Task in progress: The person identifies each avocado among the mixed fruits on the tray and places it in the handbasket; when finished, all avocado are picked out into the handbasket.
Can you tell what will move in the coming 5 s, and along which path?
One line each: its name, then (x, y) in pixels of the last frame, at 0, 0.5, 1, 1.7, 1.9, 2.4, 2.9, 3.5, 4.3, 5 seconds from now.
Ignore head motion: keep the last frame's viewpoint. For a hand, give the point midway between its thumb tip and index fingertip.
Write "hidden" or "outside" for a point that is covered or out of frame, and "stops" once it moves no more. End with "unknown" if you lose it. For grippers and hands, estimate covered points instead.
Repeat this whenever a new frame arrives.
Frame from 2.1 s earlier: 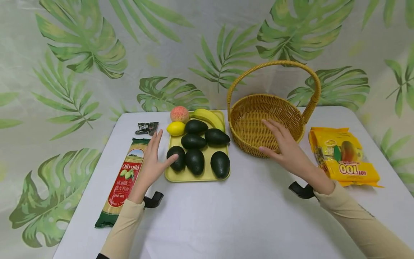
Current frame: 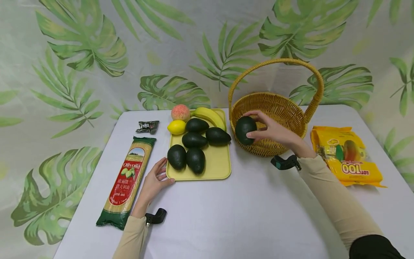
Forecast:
dark green avocado: (246, 130) (264, 110) (257, 110) (252, 113) stops
dark green avocado: (195, 160) (195, 160) (195, 160) (195, 160) (195, 160) (195, 160) (195, 160) (196, 162) (219, 146) (270, 112)
right hand: (248, 125) (266, 104) (257, 103) (257, 108) (259, 107) (243, 116) (210, 149) (195, 161) (220, 143) (272, 109)

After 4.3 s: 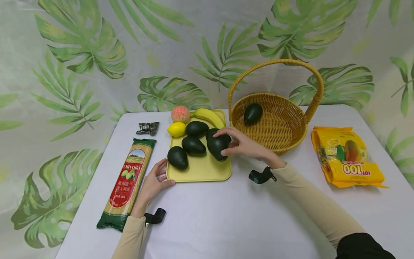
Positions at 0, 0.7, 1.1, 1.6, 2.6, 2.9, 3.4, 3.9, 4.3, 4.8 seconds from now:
dark green avocado: (219, 147) (270, 112) (273, 108) (272, 113) stops
dark green avocado: (178, 158) (178, 158) (178, 158) (178, 158) (178, 158) (178, 158) (178, 158) (178, 158) (180, 157) (197, 152)
right hand: (220, 144) (272, 110) (274, 104) (270, 110) (246, 119) (215, 140) (184, 153) (177, 155) (181, 154) (200, 149)

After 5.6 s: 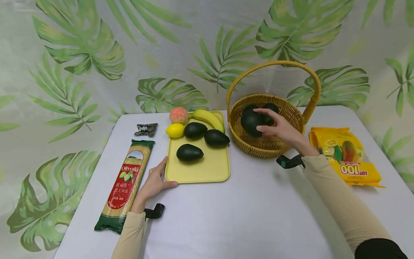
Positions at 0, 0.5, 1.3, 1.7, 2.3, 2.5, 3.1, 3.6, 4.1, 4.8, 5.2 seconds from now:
dark green avocado: (253, 123) (249, 123) (242, 131) stops
dark green avocado: (190, 153) (190, 153) (190, 153) (190, 153) (190, 153) (190, 153) (190, 154) (198, 145) (250, 124) (267, 123) (261, 130)
right hand: (257, 120) (251, 120) (246, 126) (244, 117) (202, 138) (193, 146) (187, 157) (194, 144) (249, 121) (267, 118) (264, 123)

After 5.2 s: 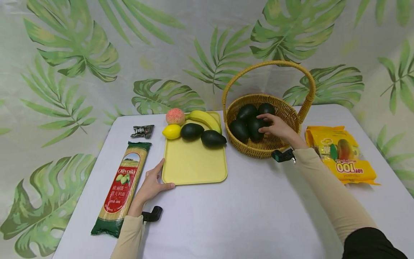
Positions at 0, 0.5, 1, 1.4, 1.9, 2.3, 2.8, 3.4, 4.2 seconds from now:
dark green avocado: (213, 139) (213, 139) (213, 139) (213, 139) (211, 140) (210, 142) (221, 135) (278, 121) (279, 131)
right hand: (260, 123) (262, 118) (233, 124) (211, 135) (207, 142) (207, 141) (220, 132) (276, 113) (277, 124)

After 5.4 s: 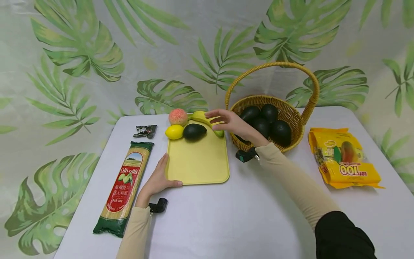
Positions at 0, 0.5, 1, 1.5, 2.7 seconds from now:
dark green avocado: (195, 132) (195, 132) (193, 132) (195, 132) (268, 131)
right hand: (212, 121) (194, 127) (193, 132) (195, 131) (273, 128)

